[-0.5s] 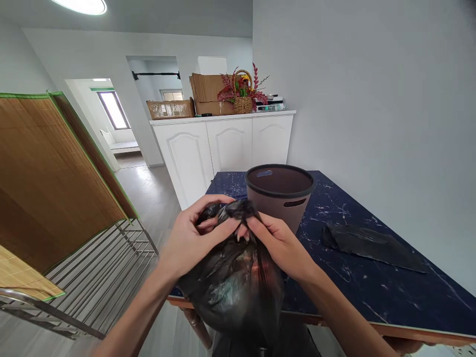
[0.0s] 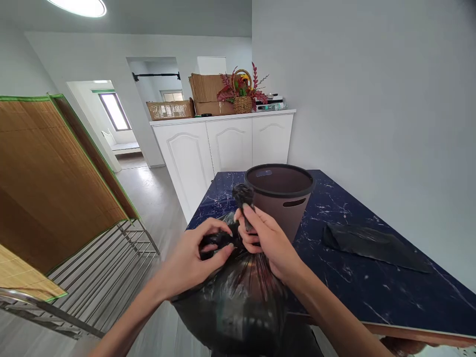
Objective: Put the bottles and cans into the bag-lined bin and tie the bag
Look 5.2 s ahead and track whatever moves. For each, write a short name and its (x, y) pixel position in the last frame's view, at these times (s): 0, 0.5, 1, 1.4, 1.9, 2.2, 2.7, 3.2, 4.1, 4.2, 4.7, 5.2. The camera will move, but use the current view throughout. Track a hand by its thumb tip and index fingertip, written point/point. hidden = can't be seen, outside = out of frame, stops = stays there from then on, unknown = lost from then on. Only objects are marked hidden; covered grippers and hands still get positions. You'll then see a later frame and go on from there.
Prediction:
filled black trash bag: (234, 293) (233, 315) (234, 294) (233, 291) (233, 296) (234, 296) (230, 289) (230, 300) (224, 279) (222, 282) (239, 304) (386, 217)
left hand: (234, 246)/(235, 238) (229, 323)/(249, 244) (228, 258)/(194, 222) (225, 258)/(228, 248) (212, 254)/(223, 246) (211, 249)/(216, 245) (220, 252)/(229, 230) (226, 222)/(238, 225) (205, 221)/(210, 225) (206, 220)/(210, 225) (185, 225)/(199, 230) (211, 243)/(214, 255)
right hand: (241, 206)/(237, 221) (206, 298)/(200, 238) (214, 232)/(216, 251) (216, 222)/(215, 240) (221, 224)/(234, 243) (239, 247)/(231, 251) (248, 235)/(240, 244) (244, 231)/(240, 247) (255, 253)/(258, 254) (240, 250)/(242, 236) (253, 271)/(266, 283) (391, 196)/(402, 199)

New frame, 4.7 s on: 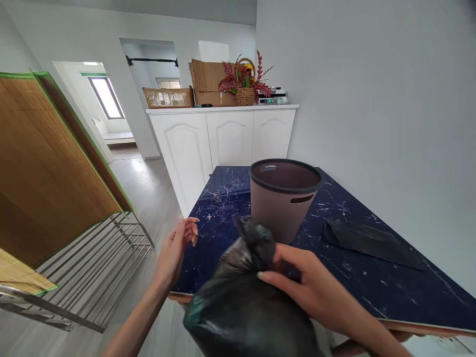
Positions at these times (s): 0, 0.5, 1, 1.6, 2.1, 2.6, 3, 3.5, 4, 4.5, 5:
filled black trash bag: (247, 302) (395, 216) (346, 198) stops
empty black bin liner: (371, 243) (371, 243) (371, 243) (371, 243) (371, 243) (371, 243) (371, 243) (371, 243) (371, 243) (388, 239) (369, 239)
left hand: (187, 219)/(200, 225) (212, 238)/(215, 250) (213, 240)/(214, 251) (215, 240)/(213, 250) stops
right hand: (261, 269)/(274, 281) (401, 195)/(409, 198) (345, 184)/(351, 187) (340, 231)/(334, 229) (321, 251)/(315, 253) (324, 250)/(318, 250) (324, 249)/(318, 250) (325, 249)/(317, 248) (328, 246)/(328, 240) (327, 248)/(327, 237) (333, 250)/(322, 239)

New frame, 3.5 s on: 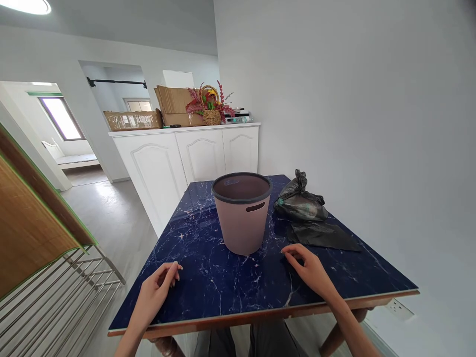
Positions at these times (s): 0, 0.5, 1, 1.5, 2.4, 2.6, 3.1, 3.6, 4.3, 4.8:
empty black bin liner: (324, 236) (324, 236) (318, 236) (280, 241) (275, 256) (260, 244) (243, 249) (249, 254) (232, 254) (236, 268)
left hand: (181, 265)/(183, 273) (181, 265)/(182, 274) (181, 265)/(182, 274) (183, 265)/(182, 274) (245, 253)/(246, 257) (226, 244)/(224, 256) (185, 234)/(191, 236) (158, 233)/(142, 232) unknown
right hand: (285, 253)/(281, 253) (291, 250)/(293, 244) (290, 252)/(291, 242) (287, 253)/(281, 244) (288, 255)/(276, 252) (288, 248)/(276, 244) (275, 259)/(265, 268) (296, 250)/(286, 249) (295, 249)/(286, 251) (279, 264)/(272, 260)

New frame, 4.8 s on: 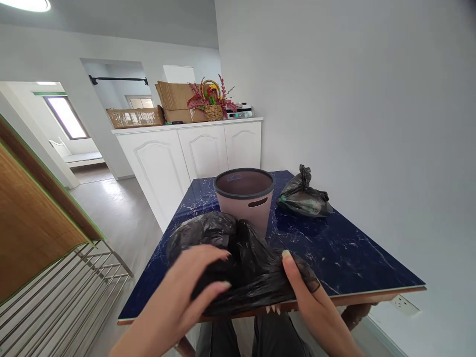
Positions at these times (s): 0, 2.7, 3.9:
empty black bin liner: (238, 263) (248, 212) (240, 212)
left hand: (217, 278)/(223, 265) (131, 192)/(140, 161) (186, 192)/(185, 185)
right hand: (282, 259)/(275, 255) (241, 186)/(239, 179) (215, 198)/(219, 195)

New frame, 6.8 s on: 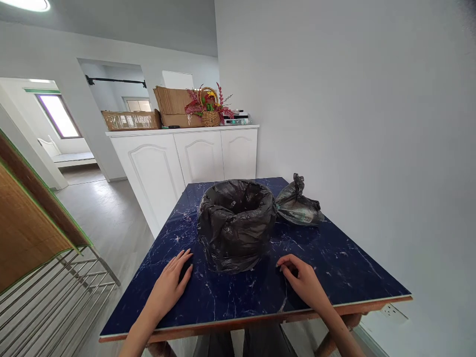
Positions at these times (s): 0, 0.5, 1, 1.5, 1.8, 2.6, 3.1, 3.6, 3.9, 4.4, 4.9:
filled black trash bag: (298, 205) (298, 205) (298, 205) (298, 205) (298, 205) (298, 205) (287, 199) (279, 204) (252, 211) (247, 217) (237, 217)
pink plastic bin with dark rim: (237, 228) (237, 228) (237, 228) (244, 233) (305, 248) (363, 228) stops
empty black bin liner: (237, 224) (237, 224) (237, 224) (244, 229) (305, 244) (364, 224) stops
right hand: (282, 264)/(278, 267) (282, 262)/(278, 266) (286, 239)/(286, 224) (258, 233)/(248, 229) (343, 261)/(321, 244) (297, 235)/(290, 220) (282, 201)/(292, 195) (275, 213)/(281, 206) (254, 225)/(252, 212) (268, 217)/(268, 209) (261, 221)/(258, 213)

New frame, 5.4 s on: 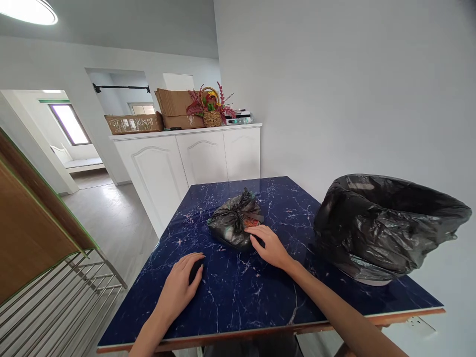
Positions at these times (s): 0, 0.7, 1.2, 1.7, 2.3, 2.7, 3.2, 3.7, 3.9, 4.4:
filled black trash bag: (236, 220) (236, 223) (231, 225) (229, 229) (222, 234) (222, 235) (220, 235) (219, 235) (225, 232) (223, 236)
left hand: (203, 267)/(205, 257) (225, 234)/(225, 226) (230, 244)/(231, 232) (220, 235)/(221, 231) (217, 232)/(218, 232) (196, 227)/(197, 229) (207, 236)/(203, 220) (176, 224)/(166, 215) (227, 245)/(230, 232) (237, 274)/(245, 275)
right hand: (251, 236)/(243, 233) (255, 235)/(246, 227) (249, 225)/(245, 219) (242, 227)/(242, 222) (235, 242)/(230, 233) (249, 221)/(246, 214) (242, 236)/(231, 223) (257, 213)/(256, 225) (262, 211)/(259, 222) (272, 202)/(259, 219)

